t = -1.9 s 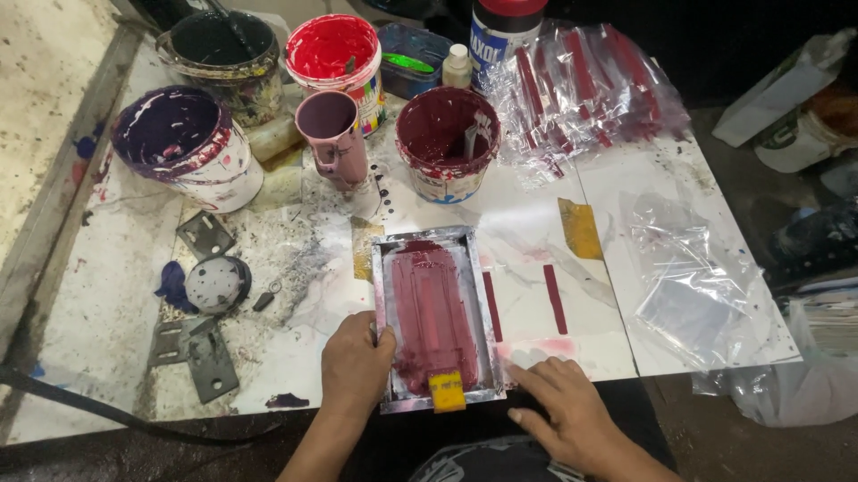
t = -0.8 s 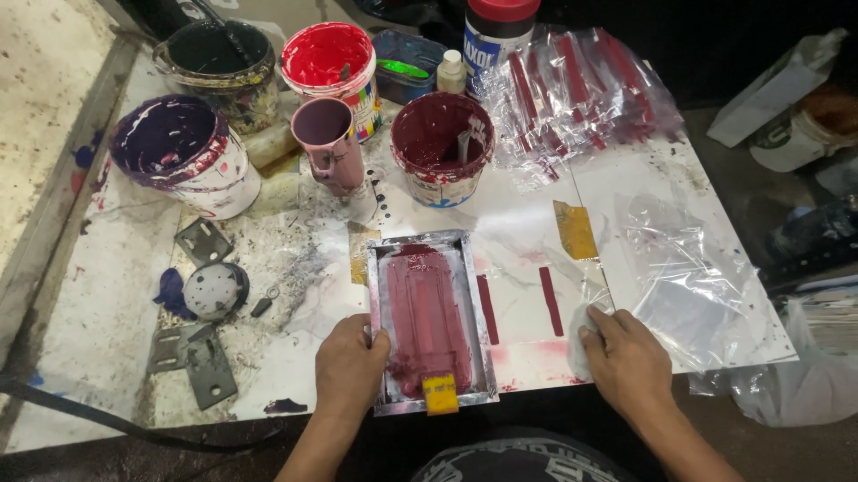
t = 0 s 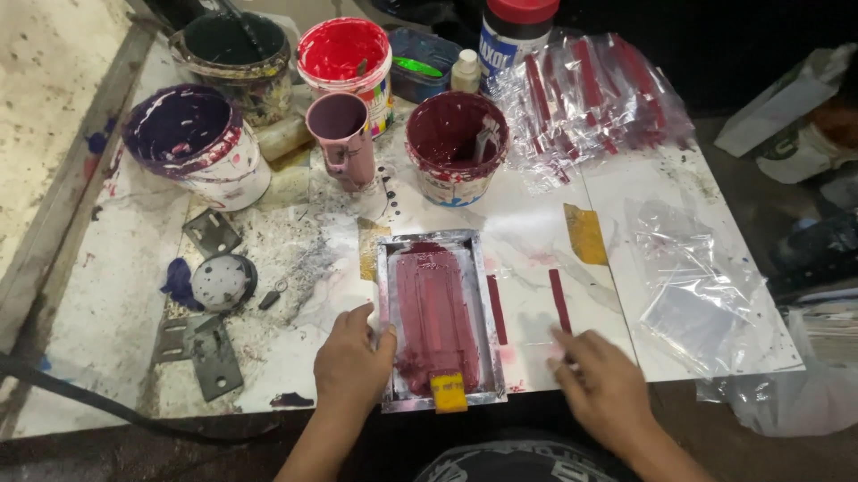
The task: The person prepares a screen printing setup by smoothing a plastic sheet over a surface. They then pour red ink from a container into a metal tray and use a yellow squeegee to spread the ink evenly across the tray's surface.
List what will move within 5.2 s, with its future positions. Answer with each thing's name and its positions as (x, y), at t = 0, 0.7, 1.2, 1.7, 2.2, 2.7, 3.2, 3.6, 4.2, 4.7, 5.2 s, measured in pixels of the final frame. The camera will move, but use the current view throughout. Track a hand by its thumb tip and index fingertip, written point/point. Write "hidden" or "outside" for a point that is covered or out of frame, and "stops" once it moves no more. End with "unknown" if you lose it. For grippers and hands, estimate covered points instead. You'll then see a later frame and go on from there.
yellow squeegee: (448, 392) (443, 391) (440, 283) (422, 253) (445, 358) (426, 256) (425, 256) (424, 284) (434, 281) (424, 280) (421, 252)
left hand: (389, 332)/(371, 307) (417, 412)/(388, 318) (415, 418)/(386, 315) (412, 417)/(384, 313) stops
right hand: (553, 363)/(553, 327) (443, 407)/(444, 393) (432, 280)/(442, 291) (418, 256)/(427, 259) (450, 366)/(451, 364) (427, 257)/(427, 258) (424, 256)/(422, 257) (418, 286)/(434, 293) (436, 284)/(430, 287) (431, 292)/(428, 288) (434, 255)/(433, 256)

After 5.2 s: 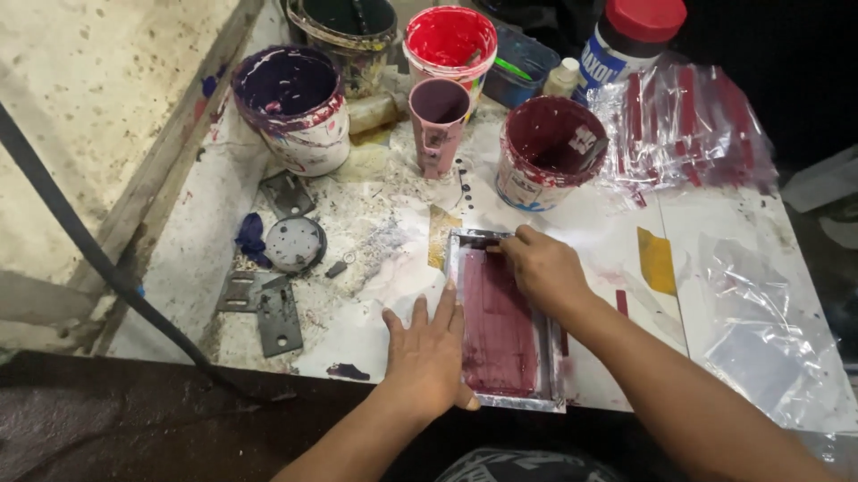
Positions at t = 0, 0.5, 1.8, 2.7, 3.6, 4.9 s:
yellow squeegee: (495, 248) (510, 391) (497, 312) (495, 256) (493, 301) (498, 387)
right hand: (513, 253)/(511, 254) (514, 396)/(522, 400) (502, 325)/(498, 308) (494, 262)/(502, 261) (502, 303)/(505, 300) (510, 396)/(508, 384)

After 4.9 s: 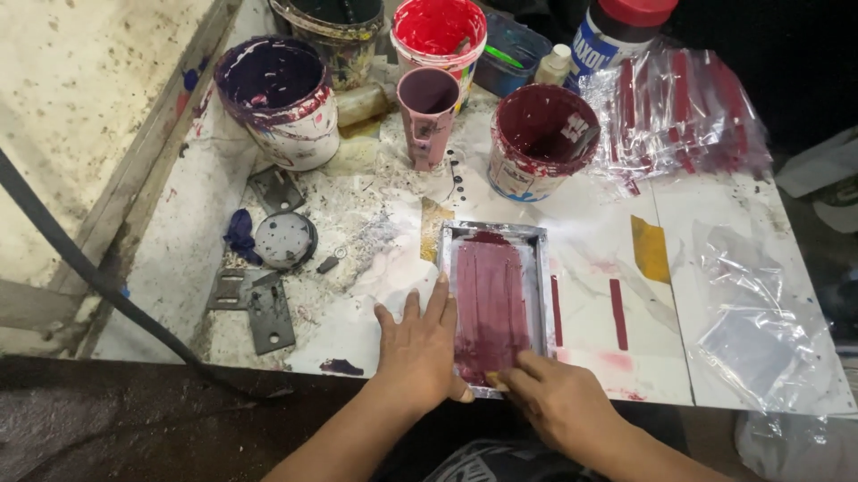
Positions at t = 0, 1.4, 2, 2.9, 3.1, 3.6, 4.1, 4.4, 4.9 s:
metal screen printing frame: (496, 311) (495, 312) (496, 310) (497, 312) (496, 308) (496, 311) (494, 310) (480, 307) (365, 281)
yellow squeegee: (493, 380) (488, 235) (495, 387) (583, 371) stops
left hand: (472, 401)/(450, 294) (471, 402)/(451, 298) (473, 401)/(450, 297) (456, 304)/(428, 292) (456, 304)/(439, 309) (452, 305)/(439, 310) (441, 306)/(435, 318) (434, 302)/(426, 304) (317, 277)/(308, 293)
right hand: (505, 390)/(503, 378) (493, 236)/(492, 230) (500, 393)/(499, 388) (670, 366)/(669, 342) (674, 362)/(671, 338) stops

